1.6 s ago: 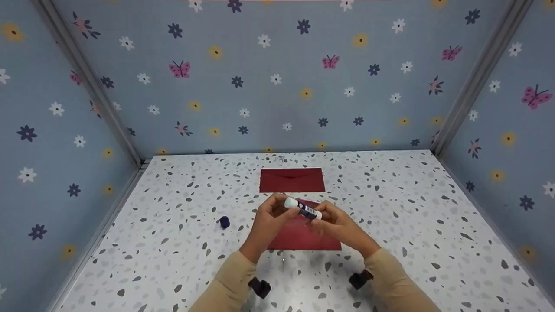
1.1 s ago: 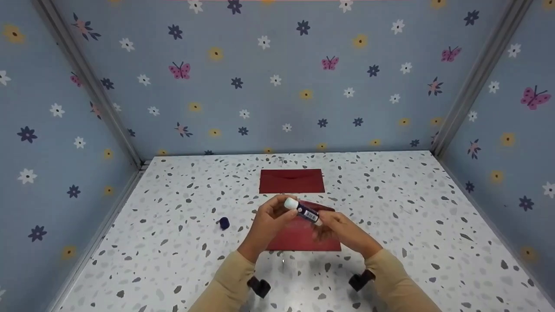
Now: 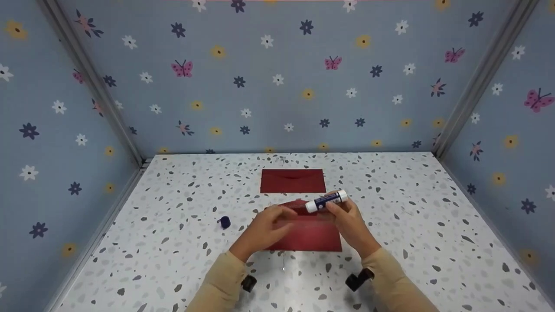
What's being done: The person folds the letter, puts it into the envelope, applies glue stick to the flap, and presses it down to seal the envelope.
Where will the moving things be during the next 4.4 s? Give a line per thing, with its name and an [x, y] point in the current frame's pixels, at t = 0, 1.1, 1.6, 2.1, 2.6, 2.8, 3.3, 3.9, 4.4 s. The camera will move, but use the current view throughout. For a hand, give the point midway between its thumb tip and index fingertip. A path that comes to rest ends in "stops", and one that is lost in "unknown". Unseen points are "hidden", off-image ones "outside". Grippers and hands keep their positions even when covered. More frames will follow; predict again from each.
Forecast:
blue and white glue stick: [326, 201] [334, 208] [334, 212] [327, 215] [313, 214] [307, 214] [296, 214] [281, 216] [271, 215]
left hand: [289, 218] [290, 243] stops
right hand: [319, 195] [325, 205] [326, 210] [319, 212] [305, 212] [300, 212] [288, 212] [275, 213] [264, 211]

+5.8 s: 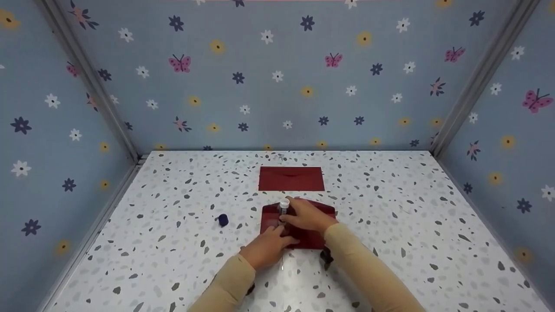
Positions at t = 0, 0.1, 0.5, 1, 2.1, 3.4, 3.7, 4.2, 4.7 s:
blue and white glue stick: [284, 213] [286, 212] [298, 213] [314, 213] [337, 212] [339, 199] [330, 201] [313, 208] [305, 206]
left hand: [288, 241] [288, 240] [289, 240] [289, 239] [289, 239] [282, 230] [295, 214] [305, 206] [297, 196]
right hand: [273, 208] [275, 209] [289, 211] [305, 210] [327, 210] [333, 192] [325, 198] [311, 207] [305, 210]

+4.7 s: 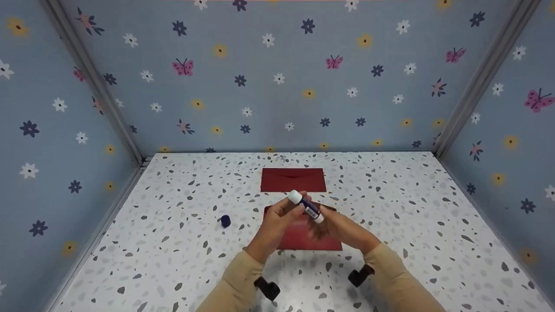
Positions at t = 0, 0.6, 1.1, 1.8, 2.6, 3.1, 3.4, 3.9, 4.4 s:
blue and white glue stick: [306, 206] [301, 209] [298, 211] [304, 214] [305, 217] [308, 217] [308, 217] [307, 215] [303, 218]
dark blue glue cap: [225, 221] [225, 221] [225, 221] [225, 221] [228, 219] [230, 217] [230, 217] [251, 206] [279, 211]
left hand: [298, 197] [296, 199] [292, 202] [297, 206] [236, 206] [227, 215] [228, 214] [254, 203] [275, 208]
right hand: [307, 210] [299, 220] [298, 224] [295, 213] [298, 218] [300, 218] [300, 217] [301, 215] [297, 217]

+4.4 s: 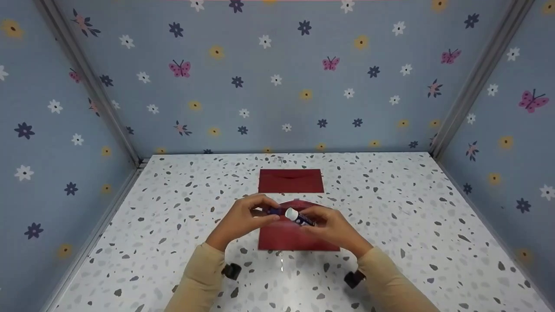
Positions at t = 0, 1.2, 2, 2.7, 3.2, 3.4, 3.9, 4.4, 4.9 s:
blue and white glue stick: [300, 219] [299, 227] [308, 222] [359, 212] [378, 210] stops
dark blue glue cap: [276, 211] [284, 221] [304, 212] [362, 203] [381, 202] stops
left hand: [273, 209] [286, 221] [282, 213] [274, 218] [268, 217] [268, 217] [267, 216] [263, 210] [273, 211]
right hand: [294, 217] [289, 226] [301, 220] [350, 212] [369, 206] [369, 205] [369, 194] [349, 194] [319, 213]

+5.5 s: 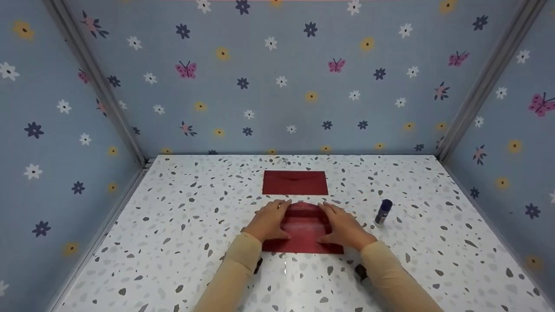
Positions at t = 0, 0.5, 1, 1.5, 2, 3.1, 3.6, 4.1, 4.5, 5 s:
left hand: [285, 214] [287, 222] [287, 228] [291, 232] [293, 234] stops
right hand: [311, 217] [310, 226] [310, 227] [309, 227] [300, 234] [304, 232] [302, 235] [301, 233] stops

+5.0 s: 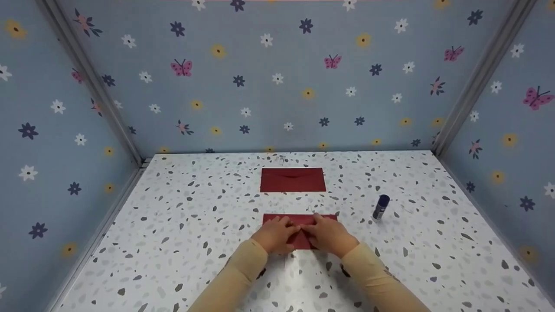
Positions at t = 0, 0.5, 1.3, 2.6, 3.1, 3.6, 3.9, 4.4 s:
red envelope: [301, 231] [301, 232] [301, 232] [300, 231] [300, 231] [296, 221] [295, 214] [294, 209]
left hand: [291, 234] [287, 234] [278, 230] [280, 233] [281, 243] [279, 235] [278, 229] [278, 224]
right hand: [298, 228] [303, 228] [310, 228] [311, 231] [315, 240] [309, 233] [305, 226] [304, 220]

